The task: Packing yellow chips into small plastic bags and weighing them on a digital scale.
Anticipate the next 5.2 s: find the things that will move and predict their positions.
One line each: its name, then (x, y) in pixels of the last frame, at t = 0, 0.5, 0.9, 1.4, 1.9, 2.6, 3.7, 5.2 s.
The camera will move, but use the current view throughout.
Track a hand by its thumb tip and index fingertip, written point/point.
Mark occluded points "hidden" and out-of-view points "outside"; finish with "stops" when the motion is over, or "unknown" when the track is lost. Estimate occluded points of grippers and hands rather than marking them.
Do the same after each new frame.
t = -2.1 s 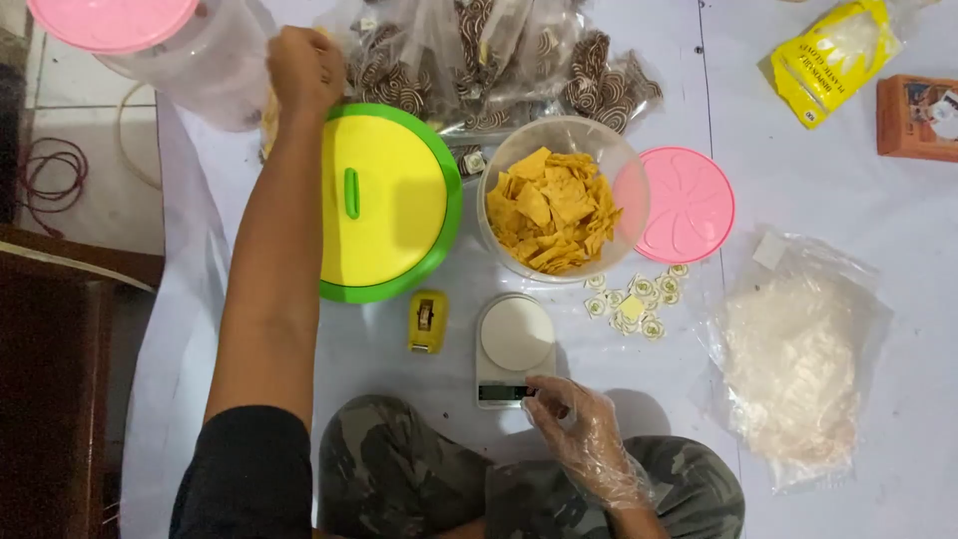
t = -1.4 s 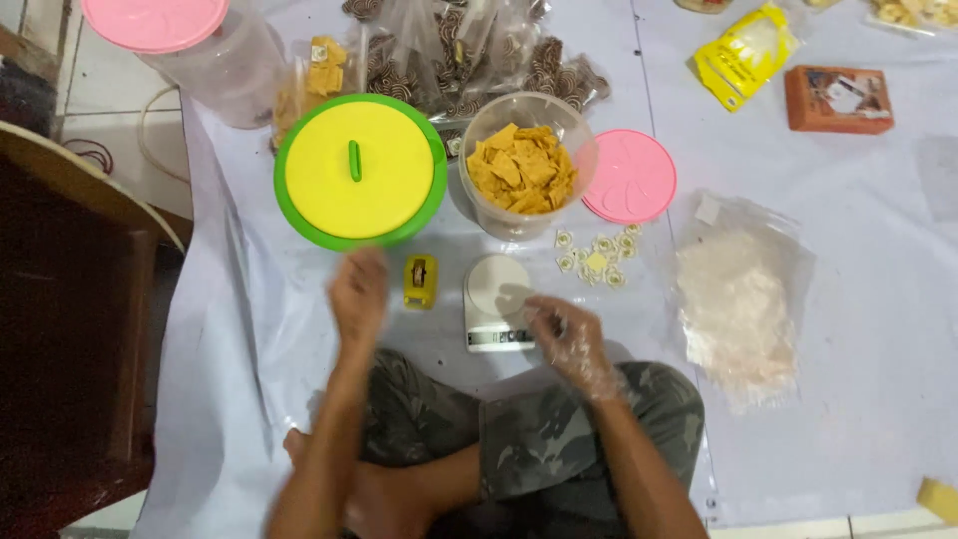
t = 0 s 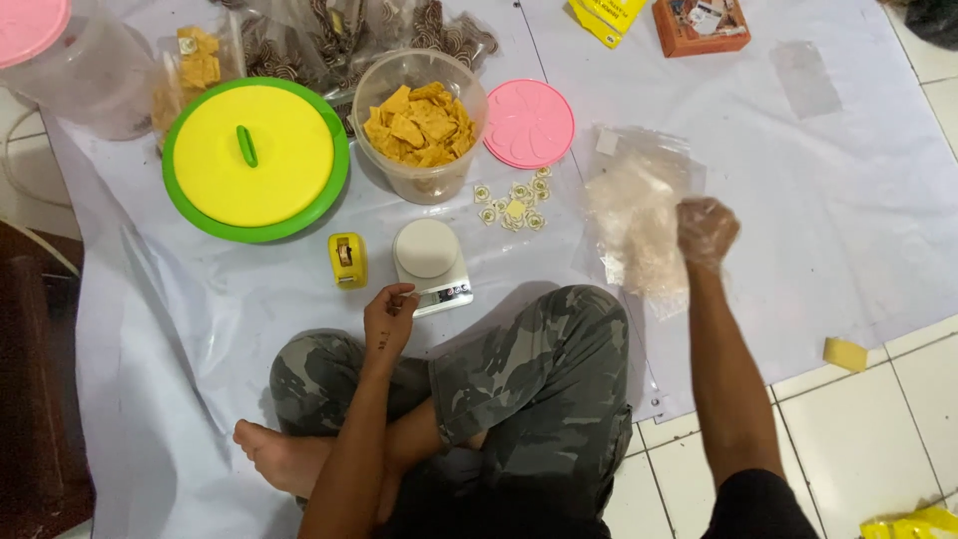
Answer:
small clear plastic bag: hidden (647, 224) (563, 284) (459, 283) (442, 292) (424, 312) (488, 258) (412, 333)
left hand: (414, 295)/(413, 288) (416, 301)/(415, 293) (436, 302)/(468, 274) (402, 307)/(408, 300) (383, 312)/(391, 316) (427, 316)/(383, 289) (413, 294)/(363, 272) (387, 322)/(320, 303)
right hand: (690, 203)/(691, 209) (660, 210)/(656, 212) (586, 231)/(578, 252) (494, 241)/(491, 256) (472, 266)/(488, 270) (421, 312)/(433, 312) (506, 231)/(515, 237) (426, 310)/(436, 309)

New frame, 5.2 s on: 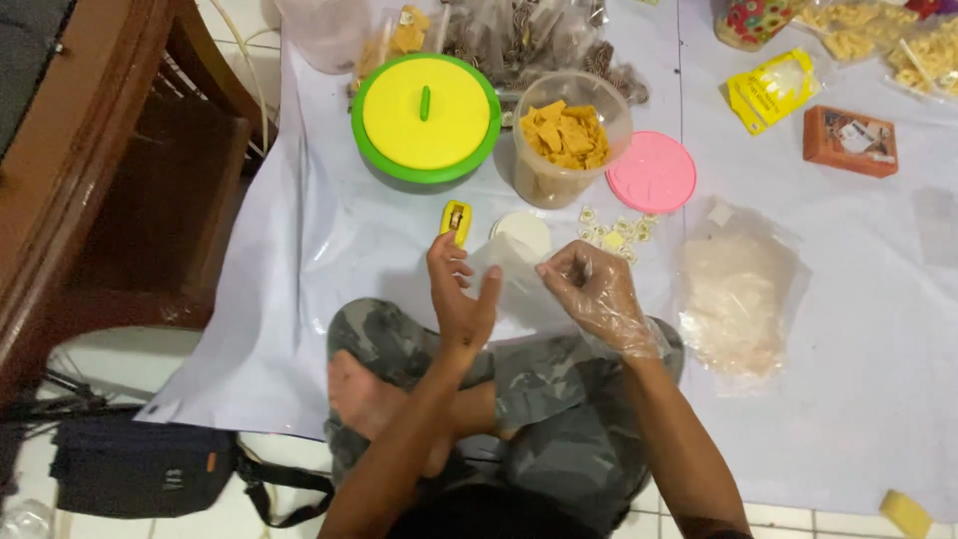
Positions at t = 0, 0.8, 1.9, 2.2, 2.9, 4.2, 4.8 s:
small clear plastic bag: (516, 284) (508, 245) (518, 237) (519, 233) (521, 234) (596, 92) (582, 107)
handful of yellow chips: hidden hidden hidden hidden (554, 135) (702, 45) (629, 74)
left hand: (497, 269)/(450, 234) (478, 248)/(483, 207) (509, 257)/(519, 229) (508, 253)/(517, 224) (506, 252)/(512, 222) (616, 59)/(615, 3) (586, 87)/(593, 45)
right hand: (540, 267)/(547, 271) (530, 248)/(539, 245) (532, 113)/(549, 99) (547, 153)/(550, 127) (552, 159)/(555, 148) (714, 35)/(700, 42) (630, 79)/(650, 83)

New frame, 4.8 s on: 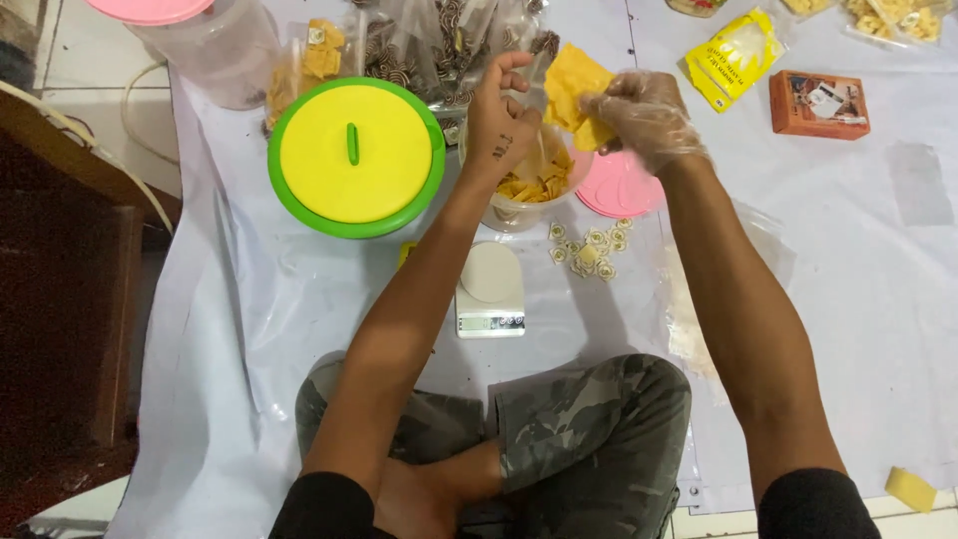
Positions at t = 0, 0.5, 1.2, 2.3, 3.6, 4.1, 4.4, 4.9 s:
small clear plastic bag: (530, 135) (539, 157) (537, 160) (519, 131) (408, 219) stops
handful of yellow chips: (578, 96) (558, 150) (541, 155) (499, 104) (405, 237) (406, 238) (402, 236) (411, 233)
handful of yellow chips: hidden hidden hidden hidden hidden (516, 125) (519, 127) (541, 131)
left hand: (531, 111)/(531, 63) (537, 141)/(549, 90) (522, 148)/(522, 96) (433, 126)/(436, 97) (381, 219)/(393, 209) (384, 219)/(398, 208) (378, 217)/(392, 207) (385, 213)/(401, 201)
right hand: (580, 100)/(604, 105) (552, 138)/(569, 130) (552, 138)/(540, 118) (534, 71)/(529, 71) (518, 183)/(524, 141) (496, 148)/(517, 131) (507, 139)/(522, 141) (556, 120)/(550, 116)

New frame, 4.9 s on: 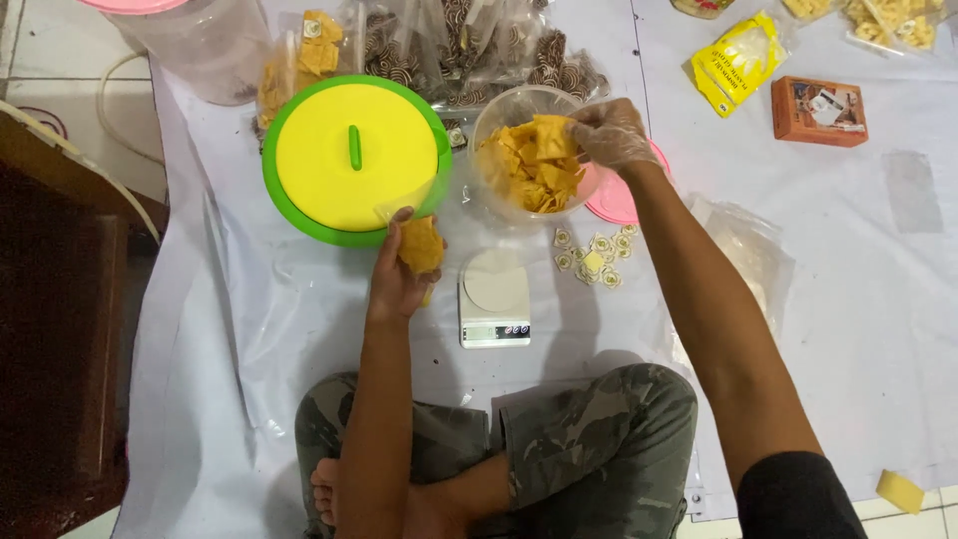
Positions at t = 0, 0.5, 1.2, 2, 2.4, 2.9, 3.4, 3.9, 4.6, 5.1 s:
small clear plastic bag: (421, 226) (426, 228) (455, 234) (430, 239) (427, 230) (431, 230) (449, 243) (475, 279) (524, 341) (527, 330)
handful of yellow chips: (421, 244) (425, 246) (440, 255) hidden hidden hidden hidden hidden hidden hidden
handful of yellow chips: (554, 138) (556, 183) (470, 228) (446, 240) (441, 230) (446, 225) hidden hidden hidden hidden
handful of yellow chips: hidden hidden hidden hidden hidden (541, 149) (463, 247) hidden hidden hidden
left hand: (394, 224)/(410, 210) (396, 228)/(412, 203) (409, 225)/(441, 217) (391, 241)/(420, 230) (387, 239)/(415, 228) (392, 239)/(418, 227) (412, 252)/(427, 221) (468, 307)/(466, 268) (502, 355)/(495, 305) (493, 362)/(516, 324)
right hand: (570, 127)/(563, 123) (575, 163)/(570, 162) (480, 197)/(483, 193) (537, 150)/(547, 146) (546, 169)/(556, 162) (561, 157)/(553, 161) (497, 248)/(495, 245) (522, 267)/(482, 250) (554, 354)/(570, 338) (563, 352)/(532, 334)

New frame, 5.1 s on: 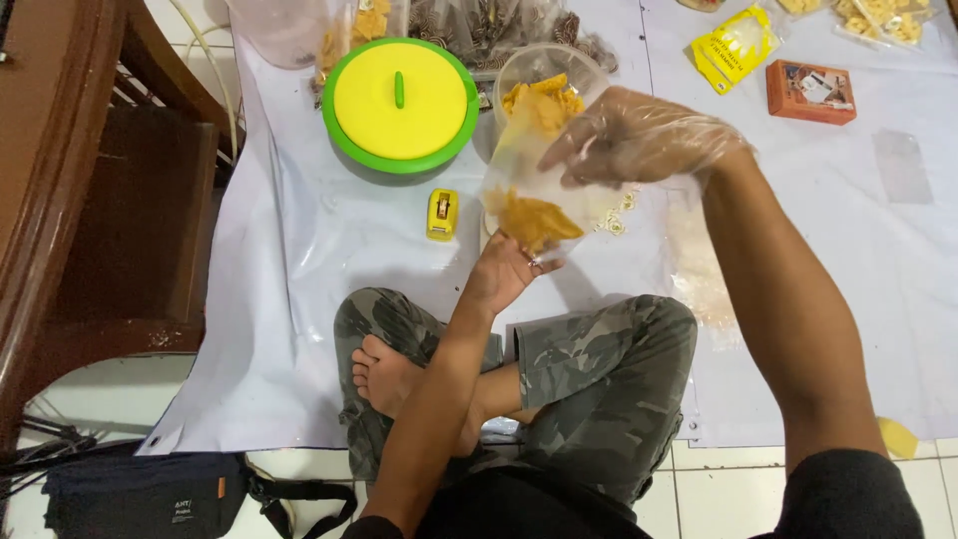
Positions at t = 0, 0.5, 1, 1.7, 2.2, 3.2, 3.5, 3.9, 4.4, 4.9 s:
small clear plastic bag: (539, 192) (542, 193) (529, 187) (553, 214) (549, 202) (532, 221) (533, 223) (532, 223) (533, 224) (526, 217)
left hand: (510, 235)/(530, 212) (542, 257)/(533, 214) (529, 235)/(542, 218) (509, 227)/(522, 195) (495, 207)/(530, 196) (505, 220)/(491, 215) (503, 217)/(485, 204) (468, 214)/(457, 206) (460, 217)/(451, 211) (458, 224)/(451, 222)
right hand: (567, 177)/(543, 174) (593, 154)/(569, 150) (586, 153)/(562, 142) (575, 207)/(565, 206) (570, 175)/(561, 173) (570, 227)/(564, 220) (562, 234)/(558, 233) (581, 227)/(587, 230) (586, 233)/(595, 240) (558, 213)/(556, 213)

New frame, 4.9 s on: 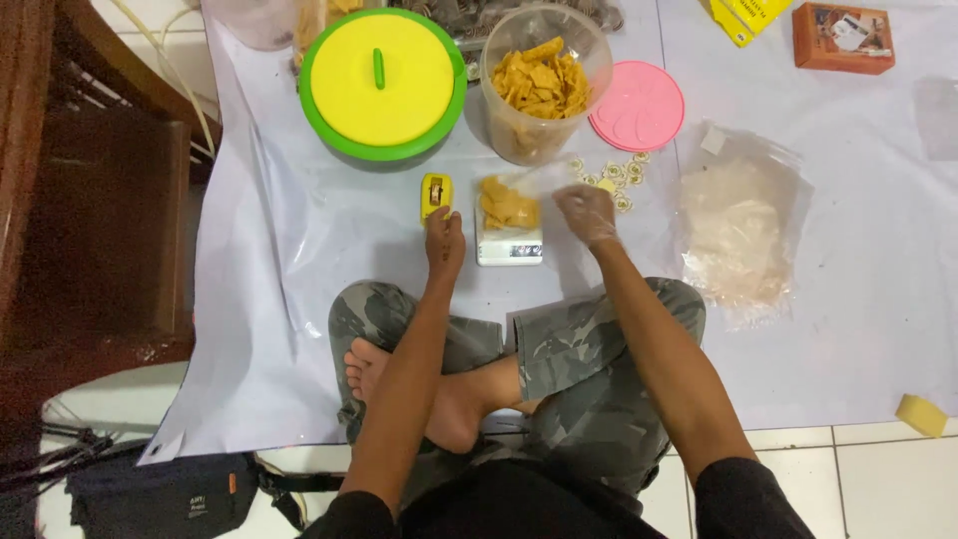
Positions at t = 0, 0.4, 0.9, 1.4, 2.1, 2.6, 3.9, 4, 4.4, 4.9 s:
small clear plastic bag: (524, 201) (504, 227) (478, 206) (471, 198) (468, 203) (467, 202) (488, 212) (496, 214) (496, 214) (506, 226)
handful of yellow chips: hidden hidden hidden hidden (538, 44) (544, 86) (531, 167) (521, 185) hidden hidden
left hand: (453, 210)/(446, 207) (476, 210)/(511, 219) (426, 192)/(445, 193) (418, 181)/(442, 186) (417, 189)/(439, 197) (418, 188)/(439, 195) (444, 200)/(465, 197) (449, 200)/(473, 197) (457, 201)/(484, 196) (477, 216)/(490, 196)
right hand: (558, 196)/(556, 195) (502, 204)/(507, 213) (561, 73)/(558, 62) (542, 100)/(548, 96) (530, 81)/(529, 78) (551, 84)/(548, 82) (550, 159)/(542, 153) (532, 177)/(528, 175) (503, 190)/(502, 182) (527, 216)/(542, 212)

